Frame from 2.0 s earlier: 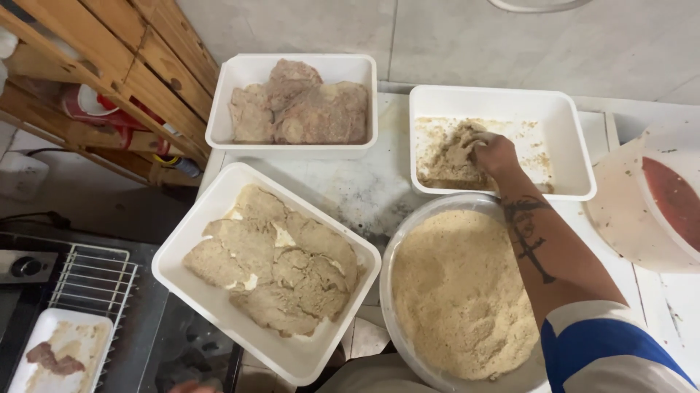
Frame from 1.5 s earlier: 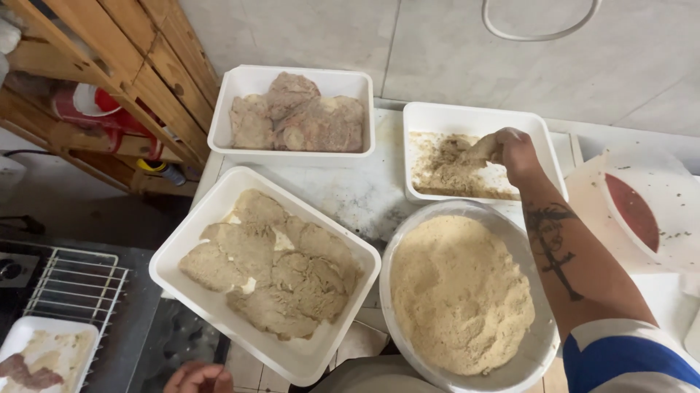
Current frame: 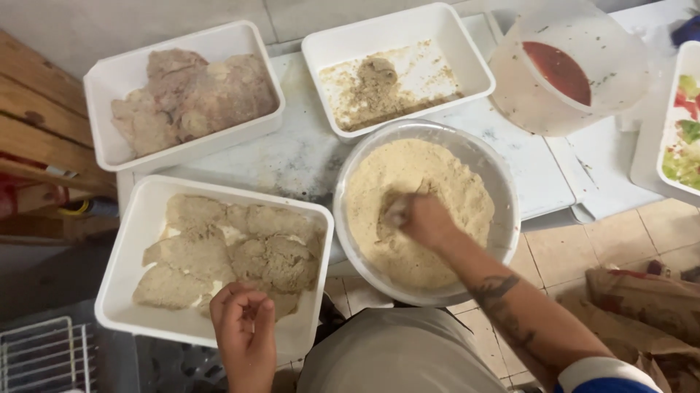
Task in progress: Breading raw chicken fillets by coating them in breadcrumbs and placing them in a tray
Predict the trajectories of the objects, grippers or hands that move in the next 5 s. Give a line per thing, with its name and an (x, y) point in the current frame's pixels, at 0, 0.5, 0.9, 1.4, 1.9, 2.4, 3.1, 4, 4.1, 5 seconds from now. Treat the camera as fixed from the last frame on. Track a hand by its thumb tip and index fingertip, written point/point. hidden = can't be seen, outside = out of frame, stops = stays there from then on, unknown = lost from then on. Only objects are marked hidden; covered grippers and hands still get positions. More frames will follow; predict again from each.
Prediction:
breaded chicken fillet: (393, 213) (394, 218) (394, 218) hidden hidden hidden hidden (411, 196) (424, 198) (421, 198)
left hand: (266, 302)/(266, 299) (241, 325)/(242, 325) (227, 334)/(220, 336) (224, 320)/(224, 318) (205, 322)/(201, 320) (212, 323)/(210, 329) (211, 338)/(207, 338) (235, 325)/(237, 325) (235, 323)/(235, 321) (228, 327)/(226, 325)
right hand: (398, 218)/(390, 225) (368, 203)/(385, 161) (447, 192)/(446, 189) (414, 263)/(419, 240) (401, 192)/(407, 172) (361, 205)/(371, 165) (368, 209)/(377, 166) (414, 211)/(406, 197) (424, 200)/(416, 185) (426, 205)/(436, 214)

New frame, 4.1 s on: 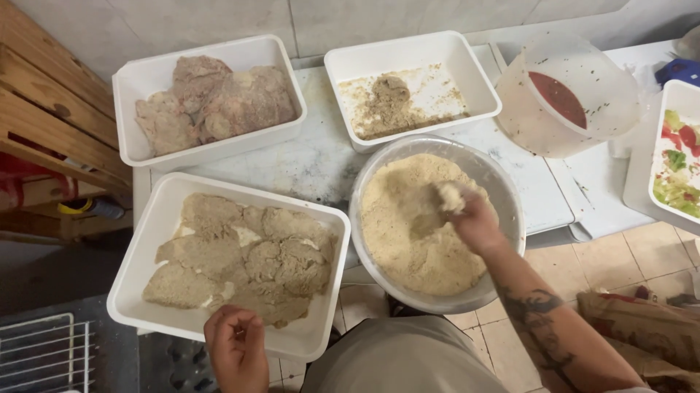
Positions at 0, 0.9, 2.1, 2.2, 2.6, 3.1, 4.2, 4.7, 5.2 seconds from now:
breaded chicken fillet: (440, 207) (433, 209) (463, 164) (455, 162) (324, 187) (239, 274) (202, 246) stops
breaded chicken fillet: (389, 91) (389, 91) (389, 91) (389, 91) (389, 91) (389, 91) (389, 91) (401, 89) (408, 91)
left hand: (255, 319)/(254, 317) (246, 323)/(244, 321) (221, 332)/(216, 334) (213, 344)/(211, 347) (179, 387)/(174, 386) outside outside/(230, 389) unknown
right hand: (441, 209)/(434, 194) (440, 215)/(450, 224) (478, 188)/(468, 162) (464, 166)/(459, 164) (332, 192)/(326, 180) (236, 279)/(216, 273) (327, 163)/(319, 139) (399, 99)/(411, 83) (411, 86)/(431, 78)

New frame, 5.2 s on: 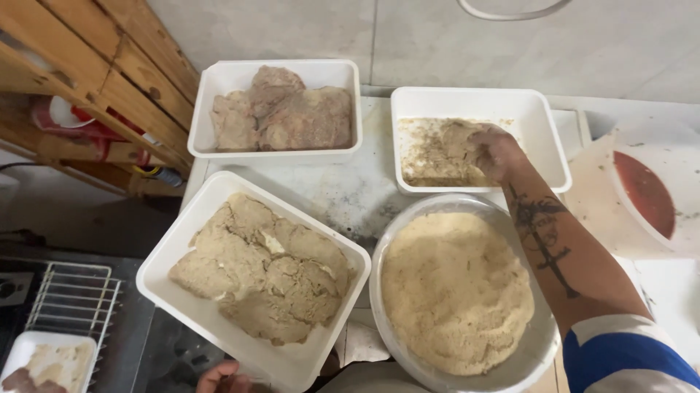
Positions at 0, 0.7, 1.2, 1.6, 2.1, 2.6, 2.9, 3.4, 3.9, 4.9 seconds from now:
breaded chicken fillet: (464, 144) (476, 275) (466, 274) (465, 268) (444, 274) (410, 262) (410, 262) (429, 243) (426, 252) (453, 246)
left hand: (239, 381)/(234, 368) (255, 341)/(254, 332) (266, 330)/(267, 323) (263, 333)/(264, 325) (245, 334)/(247, 331) (235, 339)/(234, 338) (230, 343)/(229, 338) (229, 346)/(229, 343) (233, 344)/(232, 340) (203, 361)/(201, 357)
right hand: (468, 140)/(491, 138) (505, 250)/(468, 253) (469, 288)/(474, 284) (458, 278)/(466, 263) (454, 268)/(454, 276) (422, 295)/(439, 284) (432, 258)/(430, 266) (421, 240)/(420, 236) (396, 320)/(415, 306) (458, 248)/(462, 230)

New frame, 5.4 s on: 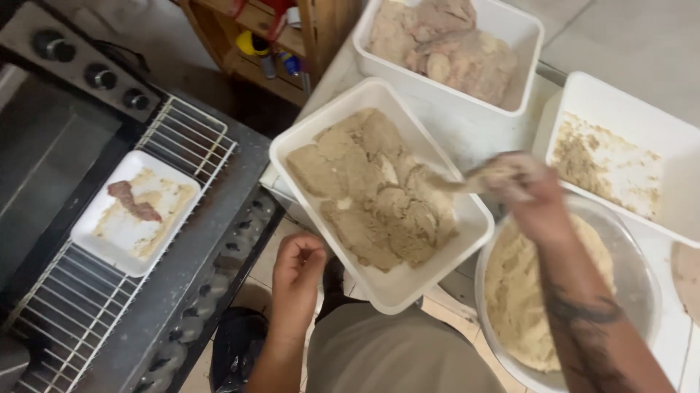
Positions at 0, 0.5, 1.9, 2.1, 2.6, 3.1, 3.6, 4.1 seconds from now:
breaded chicken fillet: (465, 180) (357, 144) (351, 145) stops
small breaded chicken fillet: hidden hidden (557, 269) (567, 279) (565, 261) (641, 267) (630, 241) (500, 207)
left hand: (320, 252)/(320, 249) (297, 274)/(298, 272) (400, 245)/(397, 241) (386, 238)/(382, 235) (384, 241)/(381, 238) (373, 236)/(370, 231) (330, 238)/(341, 240) (283, 252)/(311, 248)
right hand: (489, 178)/(491, 166) (366, 139)/(369, 117) (564, 260)/(575, 281) (556, 274)/(559, 275) (555, 253)/(552, 257) (640, 261)/(661, 252) (645, 231)/(651, 228) (509, 195)/(506, 189)

